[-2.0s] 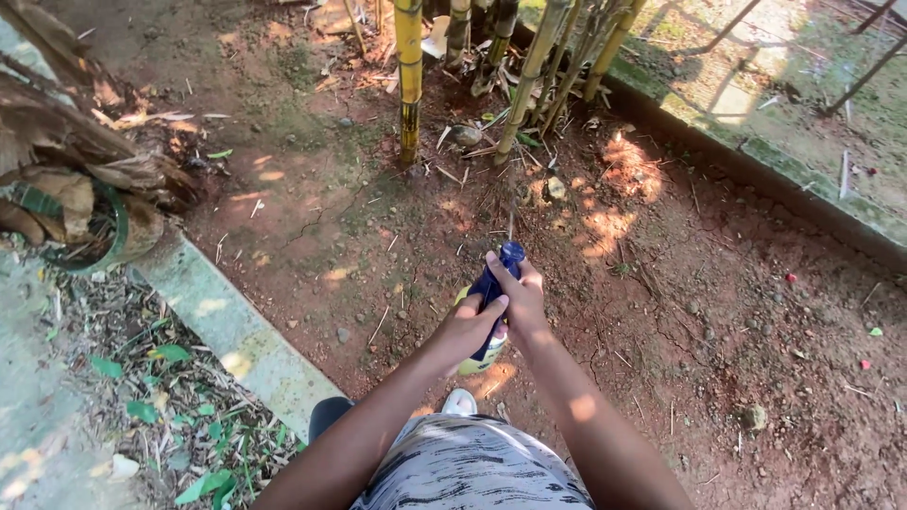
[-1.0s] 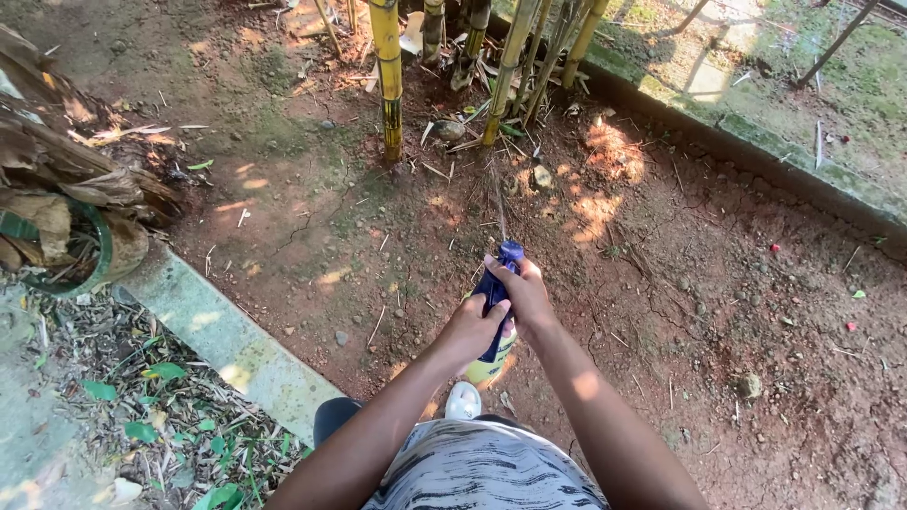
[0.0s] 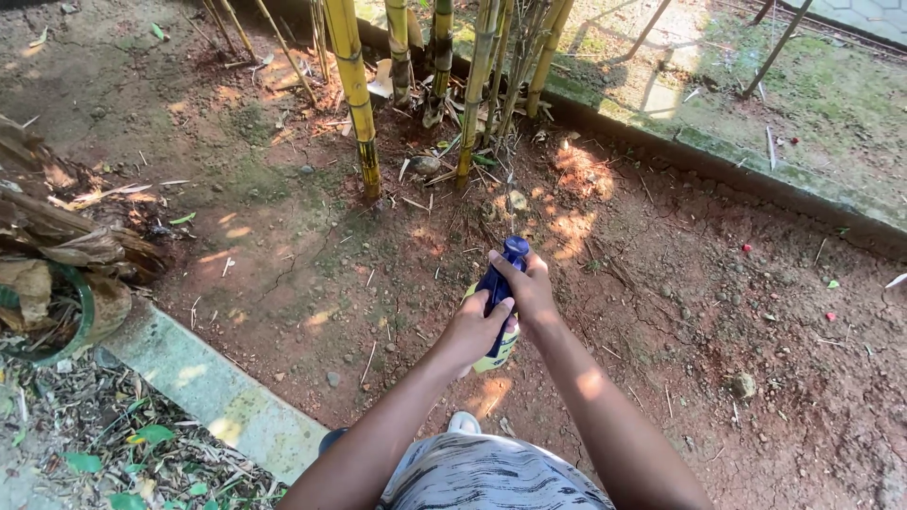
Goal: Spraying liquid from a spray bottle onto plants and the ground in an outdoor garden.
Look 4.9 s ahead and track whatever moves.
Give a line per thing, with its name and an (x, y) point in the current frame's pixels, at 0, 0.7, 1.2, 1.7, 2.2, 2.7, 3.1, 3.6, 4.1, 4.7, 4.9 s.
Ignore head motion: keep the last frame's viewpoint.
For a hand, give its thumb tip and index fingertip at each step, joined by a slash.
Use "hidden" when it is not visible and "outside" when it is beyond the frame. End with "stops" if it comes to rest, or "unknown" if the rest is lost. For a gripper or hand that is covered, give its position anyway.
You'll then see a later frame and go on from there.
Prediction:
yellow spray bottle with blue pump top: (493, 305) (497, 294) (497, 293) (492, 278) (485, 286) (498, 267) (503, 273) (529, 277) (542, 283) stops
left hand: (511, 303)/(512, 308) (513, 291)/(513, 301) (513, 284)/(514, 296) (508, 280)/(509, 288) (502, 276)/(501, 289) (510, 276)/(514, 282) (517, 278)/(518, 281) (546, 280)/(549, 286) (554, 290)/(557, 290) (556, 293)/(557, 293) (555, 289)/(555, 285)
right hand: (493, 254)/(500, 255) (497, 244)/(504, 244) (496, 240)/(503, 244) (492, 234)/(502, 235) (486, 234)/(496, 234) (499, 224)/(509, 225) (508, 229)/(519, 229) (533, 231)/(541, 233) (544, 236)/(551, 232) (547, 238)/(555, 240) (544, 235)/(551, 244)

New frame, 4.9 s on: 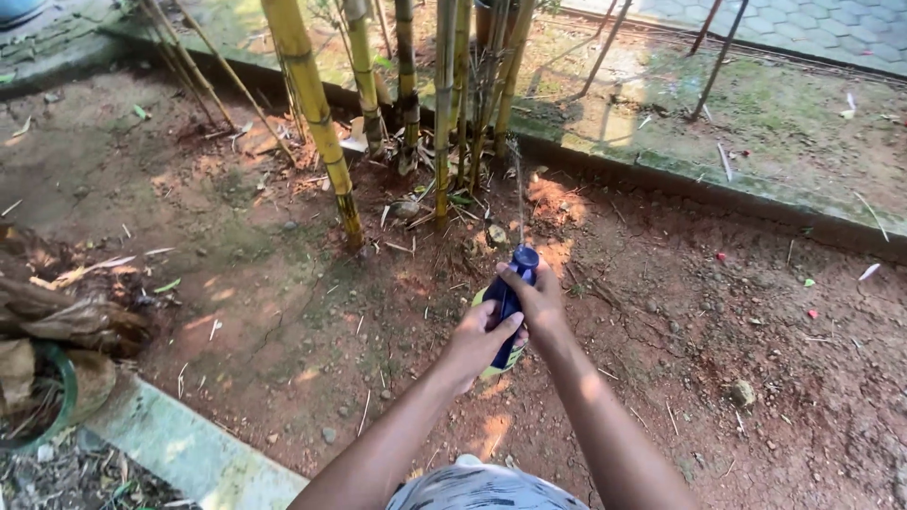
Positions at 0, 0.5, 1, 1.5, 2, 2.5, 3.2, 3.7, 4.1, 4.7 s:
yellow spray bottle with blue pump top: (502, 313) (476, 303) (415, 294) (380, 285) (363, 297) (364, 300) (356, 318) (367, 317) (385, 308) (390, 307)
left hand: (517, 319)/(518, 315) (489, 278)/(496, 300) (440, 263)/(448, 292) (412, 259)/(418, 286) (396, 266)/(408, 287) (397, 274)/(402, 305) (383, 306)/(392, 314) (392, 299)/(395, 317) (397, 287)/(407, 310) (405, 285)/(414, 312)
right hand: (501, 268)/(511, 276) (474, 254)/(480, 261) (420, 241)/(423, 244) (386, 232)/(404, 173) (383, 211)/(398, 202) (382, 208)/(400, 201) (371, 266)/(381, 252) (380, 266)/(391, 249) (386, 262)/(396, 257) (390, 257)/(393, 259)

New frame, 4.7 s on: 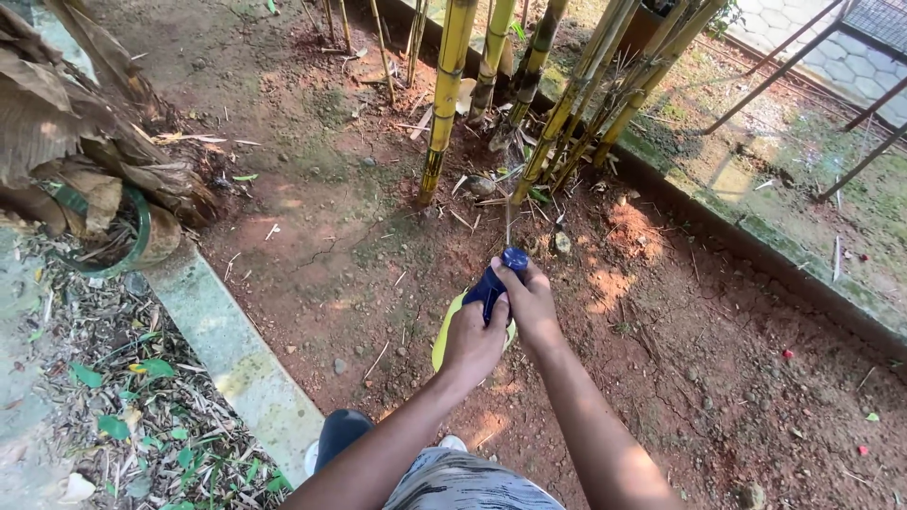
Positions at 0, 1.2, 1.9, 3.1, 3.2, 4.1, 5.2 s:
yellow spray bottle with blue pump top: (479, 315) (506, 284) (526, 296) (564, 317) (564, 322) (579, 329) (563, 328)
left hand: (505, 299)/(502, 329) (533, 277)/(535, 303) (556, 283)/(552, 309) (600, 310)/(599, 334) (601, 312)/(599, 337) (611, 323)/(606, 340) (608, 333)/(595, 345)
right hand: (498, 263)/(496, 264) (528, 233)/(523, 244) (555, 238)/(549, 243) (604, 260)/(591, 271) (607, 263)/(595, 273) (623, 280)/(617, 283) (621, 290)/(615, 285)

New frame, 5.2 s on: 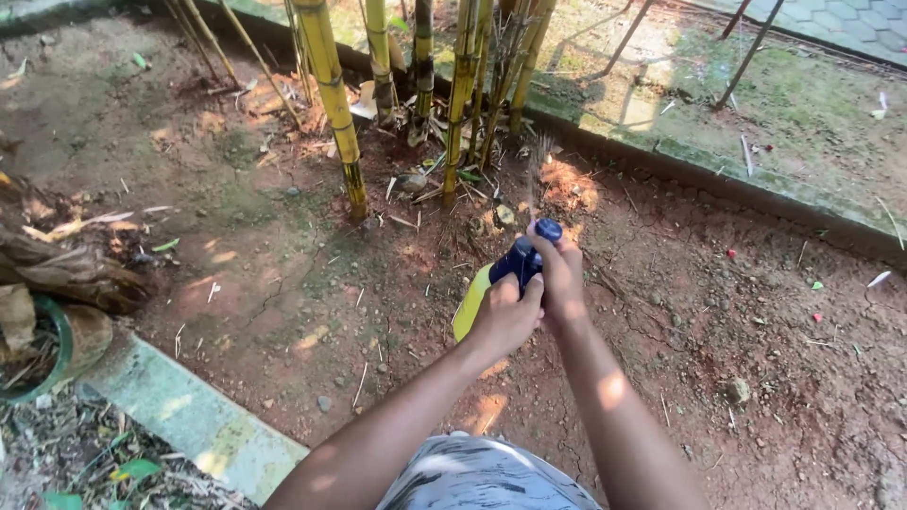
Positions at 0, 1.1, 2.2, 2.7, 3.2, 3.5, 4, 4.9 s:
yellow spray bottle with blue pump top: (497, 286) (496, 269) (479, 306) (466, 313) (456, 308) (452, 307) (439, 320) (468, 321)
left hand: (537, 278)/(531, 292) (528, 264)/(527, 282) (516, 298)/(506, 317) (502, 299)/(494, 313) (488, 303)/(472, 312) (488, 292)/(474, 305) (479, 292)/(469, 323) (510, 308)/(496, 327)
right hand: (538, 234)/(533, 232) (517, 217)/(510, 220) (508, 251)/(504, 260) (488, 260)/(486, 264) (478, 259)/(478, 262) (479, 249)/(480, 257) (458, 255)/(459, 264) (476, 270)/(480, 274)

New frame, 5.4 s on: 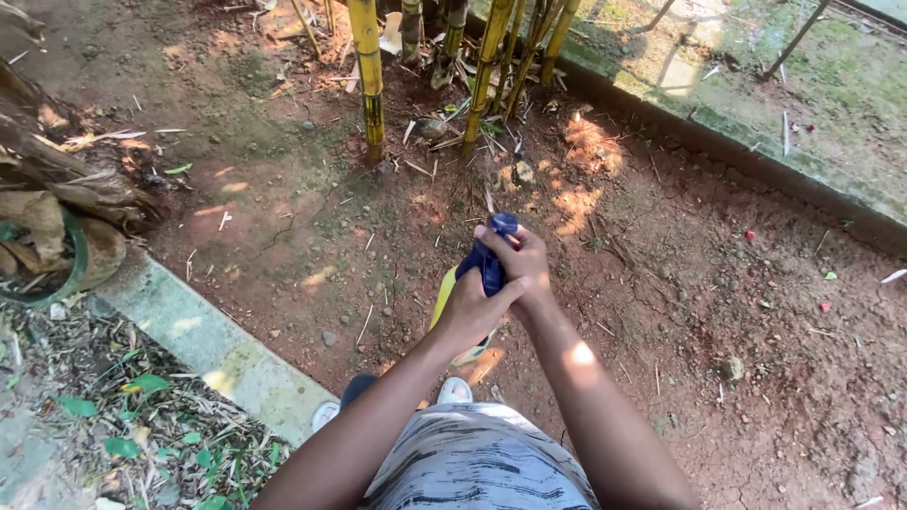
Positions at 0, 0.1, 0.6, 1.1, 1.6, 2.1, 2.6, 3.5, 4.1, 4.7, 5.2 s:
yellow spray bottle with blue pump top: (472, 286) (472, 282) (453, 276) (460, 261) (465, 256) (464, 238) (478, 234) (537, 255) (531, 264) (520, 261) (520, 263)
left hand: (526, 283)/(512, 285) (521, 285)/(503, 294) (506, 274)/(485, 282) (509, 270)/(483, 268) (513, 261)/(498, 256) (509, 240)/(500, 231) (522, 233)/(504, 225) (583, 254)/(565, 245) (583, 272)/(560, 263) (572, 276)/(546, 266) (572, 283)/(556, 275)
right hand: (487, 228)/(491, 231) (481, 228)/(486, 230) (470, 225)/(475, 229) (470, 211)/(474, 216) (466, 206)/(475, 215) (465, 181)/(472, 188) (488, 169)/(494, 173) (550, 193)/(558, 190) (549, 203)/(552, 203) (545, 206)/(548, 210) (540, 212)/(545, 216)

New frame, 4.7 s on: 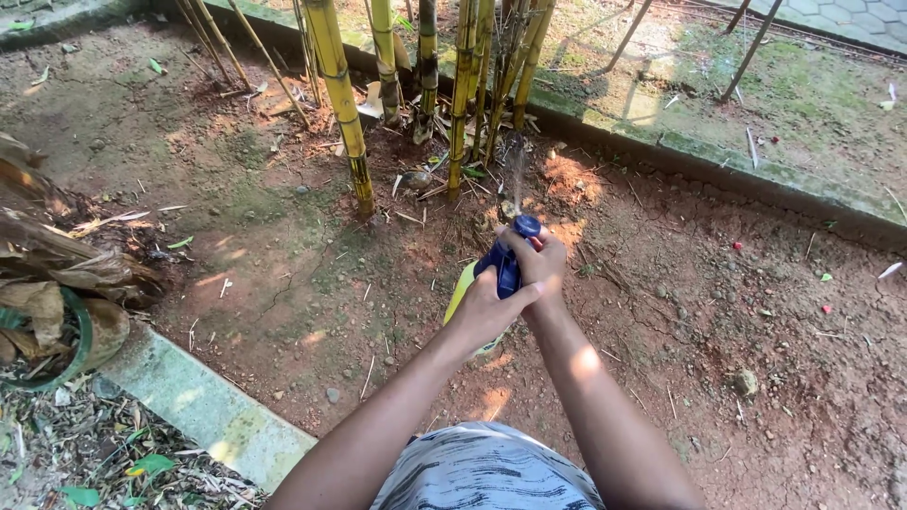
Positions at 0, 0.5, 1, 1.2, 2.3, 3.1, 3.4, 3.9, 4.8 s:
yellow spray bottle with blue pump top: (489, 283) (489, 285) (474, 279) (460, 296) (349, 293) (325, 280) (304, 275) (279, 274) (301, 267)
left hand: (535, 290)/(514, 286) (535, 297)/(523, 293) (517, 293)/(509, 291) (488, 276)/(487, 288) (359, 274)/(369, 289) (343, 260)/(349, 276) (328, 256)/(332, 275) (306, 253)/(311, 272) (326, 250)/(326, 266)
right hand: (505, 231)/(509, 234) (503, 237)/(508, 241) (492, 233)/(498, 242) (457, 240)/(465, 250) (345, 250)/(351, 259) (326, 239)/(334, 245) (305, 233)/(312, 239) (284, 228)/(289, 233) (308, 192)/(310, 184)

